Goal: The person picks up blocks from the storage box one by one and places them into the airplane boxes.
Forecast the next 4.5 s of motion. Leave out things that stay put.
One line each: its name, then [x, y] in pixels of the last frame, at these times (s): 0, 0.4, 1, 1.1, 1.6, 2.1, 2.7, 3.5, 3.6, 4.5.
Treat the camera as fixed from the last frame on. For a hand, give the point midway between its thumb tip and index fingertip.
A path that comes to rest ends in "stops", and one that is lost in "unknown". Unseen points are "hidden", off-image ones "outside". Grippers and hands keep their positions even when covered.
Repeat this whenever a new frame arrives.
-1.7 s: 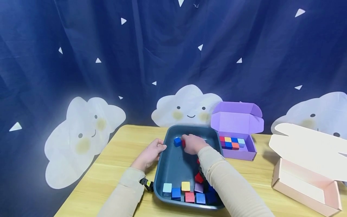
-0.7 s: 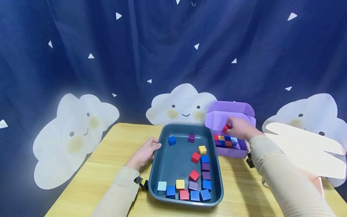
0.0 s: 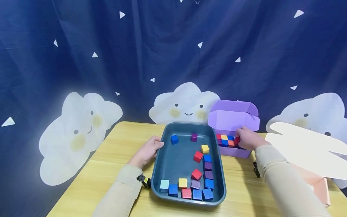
light blue block: [164, 186] [164, 186] [164, 186] [164, 186] [164, 186] [164, 185] [190, 140] hidden hidden hidden
right hand: [239, 141] [237, 143] [227, 138] [219, 136] [166, 173] [164, 189] [186, 139] [219, 142] [219, 143] [190, 144]

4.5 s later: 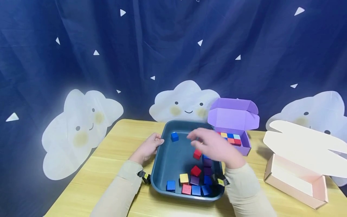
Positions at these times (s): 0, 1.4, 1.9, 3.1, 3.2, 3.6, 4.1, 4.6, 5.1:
yellow block: [184, 179] [182, 178] [184, 153] [225, 142] stops
right hand: [189, 141] [182, 180] [182, 153] [226, 142] [225, 142] [225, 136] [202, 136] [187, 151] [191, 159]

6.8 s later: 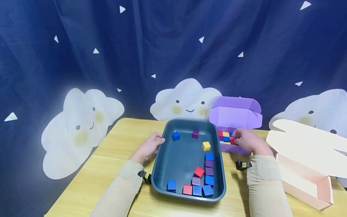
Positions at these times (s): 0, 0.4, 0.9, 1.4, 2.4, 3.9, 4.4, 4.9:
blue block: [171, 186] [171, 186] [171, 186] [171, 186] [182, 153] hidden [242, 145] hidden
right hand: [234, 141] [233, 143] [227, 135] [181, 153] [178, 152] [237, 143] unknown

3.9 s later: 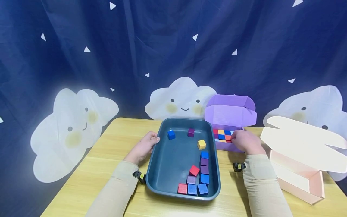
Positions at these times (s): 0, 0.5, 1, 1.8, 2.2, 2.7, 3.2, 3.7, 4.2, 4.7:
purple cardboard box: [230, 125] [230, 125] [231, 124] [238, 101] stops
pale pink cardboard box: [298, 161] [298, 161] [298, 161] [298, 161] [289, 155] [240, 146] [239, 142] stops

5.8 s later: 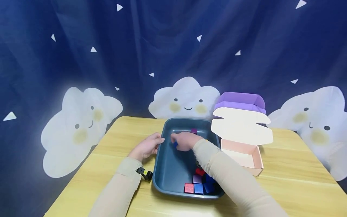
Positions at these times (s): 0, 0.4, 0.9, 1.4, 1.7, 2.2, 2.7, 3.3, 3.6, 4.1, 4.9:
blue block: [175, 145] [209, 132] [227, 145] [223, 146] stops
dark purple block: [194, 131] [194, 131] [194, 131] [194, 131] [194, 131] [194, 131] [194, 134] [194, 137] [212, 133] [230, 142] [230, 148]
right hand: [175, 145] [206, 133] [227, 146] [224, 148] [224, 147] [198, 128] [189, 135] [194, 135] [211, 132] [229, 142] [229, 148]

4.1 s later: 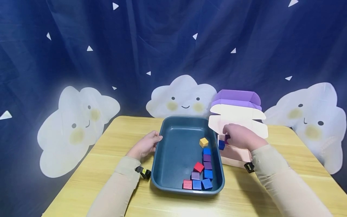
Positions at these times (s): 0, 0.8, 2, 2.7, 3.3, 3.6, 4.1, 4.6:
dark purple block: [227, 139] [227, 145] stops
red block: [199, 167] [199, 167] [195, 168] hidden hidden [183, 148] [202, 137] [230, 138]
blue block: [207, 184] [207, 184] hidden hidden [182, 155] [178, 154] stops
right hand: [226, 139] [226, 145] [196, 174] [198, 181] [180, 155] [182, 152] [200, 138] [230, 140]

